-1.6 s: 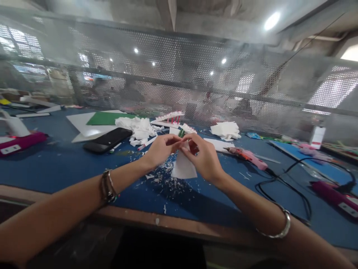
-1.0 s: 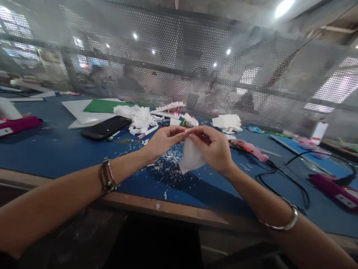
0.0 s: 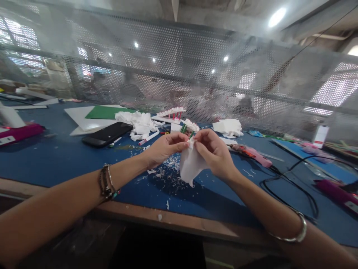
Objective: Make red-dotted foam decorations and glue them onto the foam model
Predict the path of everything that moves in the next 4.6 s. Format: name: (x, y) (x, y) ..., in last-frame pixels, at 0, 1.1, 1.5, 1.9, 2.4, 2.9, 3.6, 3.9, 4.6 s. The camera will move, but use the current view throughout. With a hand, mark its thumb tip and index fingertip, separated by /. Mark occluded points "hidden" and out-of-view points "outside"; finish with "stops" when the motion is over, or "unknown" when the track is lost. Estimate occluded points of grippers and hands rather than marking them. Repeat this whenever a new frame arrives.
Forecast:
white tissue paper sheet: (191, 161) (190, 171) (182, 168) (182, 168) (182, 167) (187, 162) (186, 163) (185, 155) (190, 163)
left hand: (190, 145)/(188, 144) (192, 148)/(188, 147) (189, 146)/(188, 144) (192, 147)/(184, 146) (192, 144)/(188, 144) (189, 144)/(191, 143) (189, 138)/(188, 142) (183, 134)/(183, 136) (188, 143)/(191, 145)
right hand: (195, 145)/(195, 140) (193, 144)/(194, 146) (189, 145)/(190, 148) (189, 146)/(190, 148) (191, 144)/(192, 145) (191, 143)/(191, 144) (188, 145)/(184, 153) (192, 141)/(191, 145) (191, 146)/(186, 144)

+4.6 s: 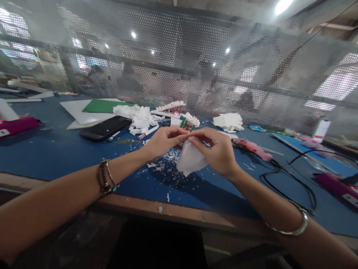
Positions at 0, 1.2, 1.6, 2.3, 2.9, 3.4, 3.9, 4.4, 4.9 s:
white tissue paper sheet: (191, 156) (189, 154) (188, 152) (188, 150) (194, 150) (194, 149) (191, 154) (196, 156) (196, 157)
right hand: (191, 140)/(187, 138) (192, 136)/(196, 138) (193, 137)/(194, 137) (193, 136)/(194, 138) (192, 138)/(191, 138) (191, 139)/(193, 140) (188, 143)/(191, 137) (193, 139)/(188, 139) (193, 140)/(189, 142)

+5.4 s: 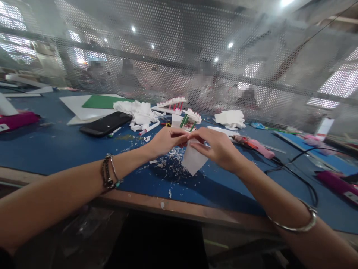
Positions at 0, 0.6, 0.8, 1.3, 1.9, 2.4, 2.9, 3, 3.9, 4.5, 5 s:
white tissue paper sheet: (195, 157) (201, 156) (202, 158) (199, 156) (195, 150) (195, 146) (193, 151) (191, 152) (196, 157) (200, 155) (196, 153)
left hand: (191, 138)/(194, 142) (192, 141)/(190, 148) (193, 143)/(191, 151) (194, 143)/(195, 145) (191, 136)/(197, 140) (191, 136)/(194, 135) (193, 136)/(196, 135) (192, 135)/(196, 136) (192, 137)/(199, 140) stops
right hand: (192, 143)/(188, 141) (193, 141)/(192, 142) (193, 142)/(194, 143) (193, 138)/(197, 140) (195, 136)/(198, 137) (194, 137)/(196, 138) (194, 139)/(195, 134) (193, 141)/(191, 137) (196, 140)/(190, 139) (196, 138)/(198, 140) (198, 135)/(199, 137)

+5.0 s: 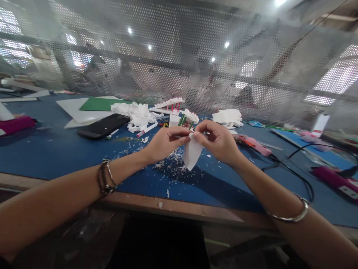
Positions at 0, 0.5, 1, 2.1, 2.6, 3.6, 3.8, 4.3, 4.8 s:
left hand: (190, 140)/(196, 138) (186, 136)/(193, 137) (189, 137)/(192, 128) (190, 136)/(194, 130) (188, 140)/(189, 138) (189, 144)/(189, 139) (190, 144)/(191, 139) (189, 140)/(188, 138) (190, 135)/(189, 135)
right hand: (194, 135)/(196, 136) (192, 136)/(194, 137) (196, 136)/(197, 136) (192, 137)/(191, 138) (194, 140)/(189, 142) (195, 142)/(190, 145) (196, 141)/(191, 145) (194, 140)/(192, 140) (193, 137)/(192, 137)

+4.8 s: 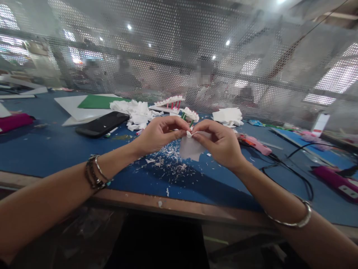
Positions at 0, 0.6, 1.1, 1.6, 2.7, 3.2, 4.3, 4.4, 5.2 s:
left hand: (190, 134)/(189, 133) (191, 137)/(193, 133) (189, 134)/(191, 131) (190, 134)/(186, 133) (187, 135)/(193, 136) (189, 139)/(195, 140) (187, 135)/(192, 135) stops

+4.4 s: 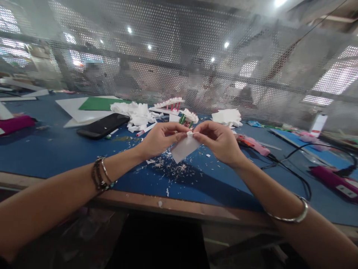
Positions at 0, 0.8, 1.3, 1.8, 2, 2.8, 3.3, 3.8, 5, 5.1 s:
left hand: (188, 135)/(190, 136) (190, 137)/(193, 136) (190, 138)/(191, 137) (189, 136)/(189, 139) (188, 137)/(189, 139) (189, 142)/(191, 145) (189, 139)/(192, 140) (189, 139)/(188, 139) (189, 141)/(187, 143) (189, 142)/(187, 144)
right hand: (193, 135)/(195, 135) (191, 135)/(195, 136) (190, 136)/(194, 136) (191, 140)/(185, 137) (192, 140)/(186, 137) (190, 141)/(190, 140) (195, 137)/(191, 138) (191, 143)/(186, 138) (192, 141)/(185, 141) (192, 142)/(185, 141)

